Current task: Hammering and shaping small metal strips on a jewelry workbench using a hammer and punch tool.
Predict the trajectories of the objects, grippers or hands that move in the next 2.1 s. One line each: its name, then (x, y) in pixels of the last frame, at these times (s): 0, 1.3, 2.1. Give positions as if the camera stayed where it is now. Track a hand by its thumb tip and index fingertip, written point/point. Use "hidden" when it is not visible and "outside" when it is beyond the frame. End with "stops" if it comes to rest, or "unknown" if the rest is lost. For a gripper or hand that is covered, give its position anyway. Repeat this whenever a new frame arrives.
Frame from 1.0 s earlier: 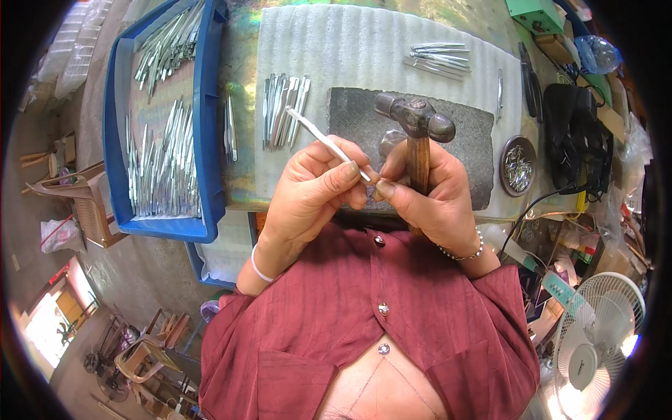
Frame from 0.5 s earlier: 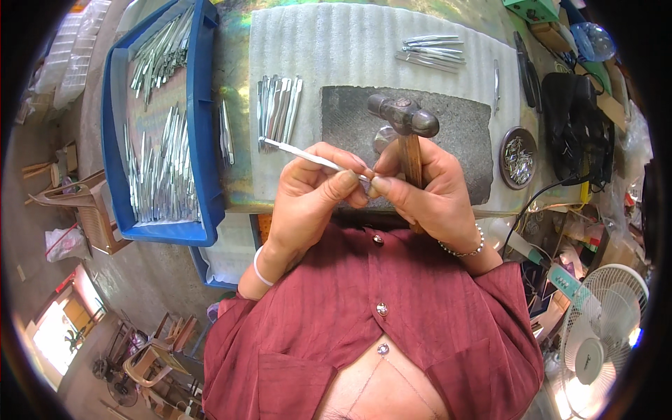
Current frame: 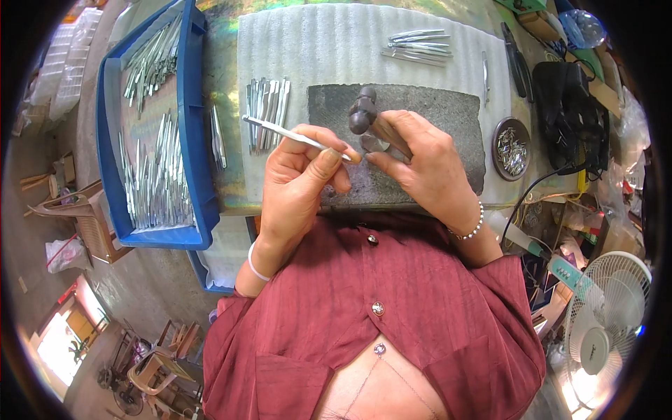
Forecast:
ball-peen hammer with wooden handle: (373, 119) (426, 119) (425, 128)
thin silver metal strip: (296, 136) (331, 136) (331, 131)
left hand: (331, 150)/(335, 143) (363, 145)/(367, 139) (362, 143)/(365, 136)
right hand: (379, 155)/(384, 120) (425, 153)/(420, 119) (416, 168)/(417, 135)

